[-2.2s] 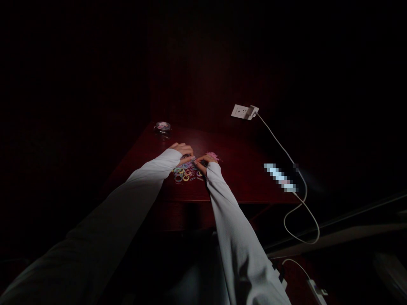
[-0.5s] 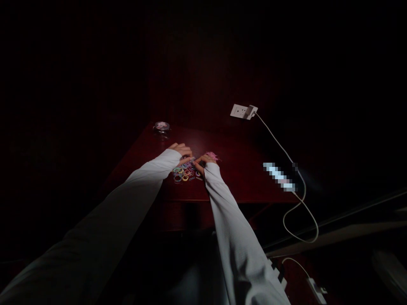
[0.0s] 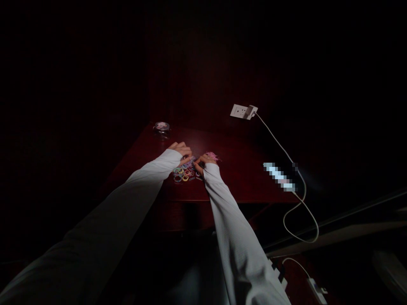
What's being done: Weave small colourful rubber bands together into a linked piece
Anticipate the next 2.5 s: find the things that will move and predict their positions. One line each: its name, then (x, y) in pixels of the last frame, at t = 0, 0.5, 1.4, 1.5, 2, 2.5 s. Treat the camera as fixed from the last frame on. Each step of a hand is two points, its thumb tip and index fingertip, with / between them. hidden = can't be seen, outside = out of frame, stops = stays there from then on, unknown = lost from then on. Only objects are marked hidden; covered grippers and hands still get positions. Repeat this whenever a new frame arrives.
left hand: (191, 157)/(188, 159) (192, 157)/(189, 160) (188, 155)/(187, 159) (188, 155)/(187, 158) (185, 149)/(184, 153) (181, 144)/(182, 146)

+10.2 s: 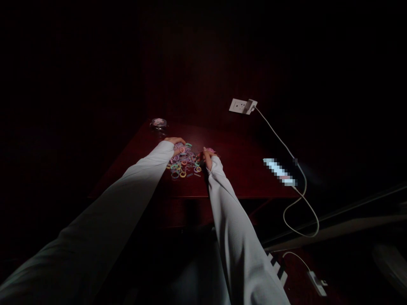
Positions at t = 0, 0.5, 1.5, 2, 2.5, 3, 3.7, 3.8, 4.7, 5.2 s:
left hand: (184, 148)/(184, 145) (184, 146)/(186, 144) (174, 158)/(176, 153) (171, 160)/(169, 152) (176, 187)/(173, 155) (178, 139)/(181, 142) (172, 126)/(174, 134) unknown

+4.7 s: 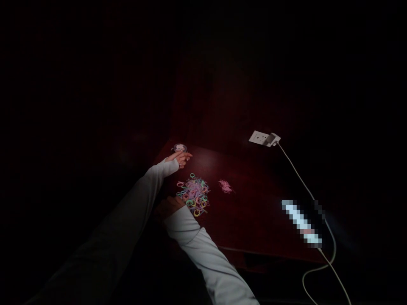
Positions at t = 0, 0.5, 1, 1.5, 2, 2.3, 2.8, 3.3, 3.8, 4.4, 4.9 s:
small pink rubber band: hidden hidden (209, 178) (208, 177) (205, 179) (206, 179) (204, 180) (202, 182) (202, 181) (200, 175) (204, 180)
left hand: (186, 147)/(190, 156) (200, 164)/(198, 167) (207, 174)/(205, 179) (208, 172)/(203, 180) (208, 174)/(199, 181) (208, 175)/(200, 183) (204, 176)/(198, 184) (202, 178)/(197, 185) (201, 174)/(193, 181) (197, 165)/(189, 173) (204, 176)/(196, 182)
right hand: (150, 215)/(151, 214) (203, 183)/(205, 188) (208, 176)/(210, 180) (209, 177)/(208, 183) (204, 181)/(204, 185) (206, 179)/(203, 186) (203, 181)/(201, 186) (198, 185)/(199, 190) (199, 183)/(201, 190) (201, 183)/(203, 191) (202, 183)/(201, 188)

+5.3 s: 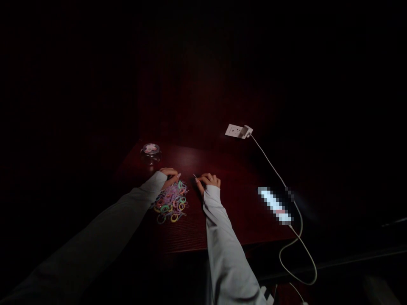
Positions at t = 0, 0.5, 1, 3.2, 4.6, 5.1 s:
small pink rubber band: (195, 177) (205, 178) hidden hidden hidden hidden
right hand: (195, 178)/(195, 182) (205, 178)/(206, 182) (212, 177)/(209, 183) (174, 196)/(176, 187) (186, 182)/(182, 185) (183, 185)/(183, 188)

